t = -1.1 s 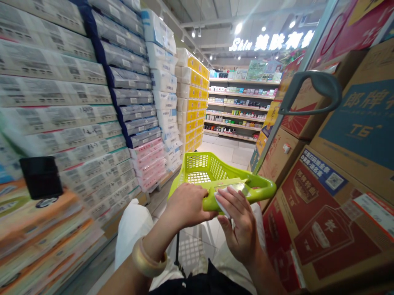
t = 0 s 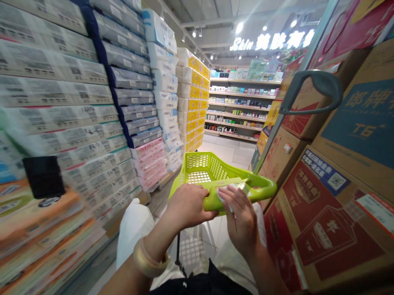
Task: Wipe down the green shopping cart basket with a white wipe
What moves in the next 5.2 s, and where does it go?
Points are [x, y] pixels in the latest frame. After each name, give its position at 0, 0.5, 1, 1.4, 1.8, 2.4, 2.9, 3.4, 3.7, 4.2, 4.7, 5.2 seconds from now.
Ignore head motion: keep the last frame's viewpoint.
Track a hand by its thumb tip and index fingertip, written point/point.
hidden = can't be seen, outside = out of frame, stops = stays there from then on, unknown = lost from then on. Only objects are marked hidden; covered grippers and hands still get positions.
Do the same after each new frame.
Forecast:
green shopping cart: [211, 177] [210, 177] [210, 177] [209, 177] [209, 177] [206, 178] [204, 177] [201, 174] [196, 171] [196, 170] [193, 172] [191, 175]
white wipe: [224, 194] [237, 182] [237, 182] [243, 188] [251, 188] [241, 190] [250, 186] [238, 188] [232, 187] [226, 181] [223, 192] [225, 191]
left hand: [215, 212]/[205, 204] [216, 212]/[205, 204] [216, 212]/[205, 204] [214, 212]/[204, 204] [211, 211]/[201, 203] [204, 211]/[196, 200] [202, 199]/[195, 195] [218, 192]/[220, 178] [214, 184]/[216, 179] [210, 183]/[213, 174] [203, 191]/[208, 182] [184, 186]/[191, 181]
right hand: [228, 201]/[218, 192] [228, 191]/[219, 185] [230, 189]/[222, 183] [239, 192]/[231, 184] [247, 192]/[240, 183] [244, 195]/[236, 186] [251, 191]/[244, 184] [239, 195]/[231, 188] [235, 193]/[227, 186] [226, 190]/[218, 183] [225, 195]/[216, 190] [229, 197]/[220, 192]

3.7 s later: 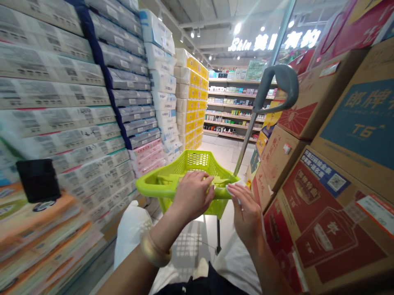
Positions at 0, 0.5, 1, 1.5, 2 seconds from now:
white wipe: [232, 189] [225, 183] [222, 194] [225, 193] [221, 212]
left hand: [213, 186]/[215, 181] [210, 185]/[213, 175] [203, 193]/[207, 185] [183, 189]/[190, 183] [194, 190]/[198, 184]
right hand: [235, 195]/[226, 188] [226, 192]/[217, 185] [224, 197]/[215, 192] [228, 200]/[220, 194] [227, 225]/[218, 214]

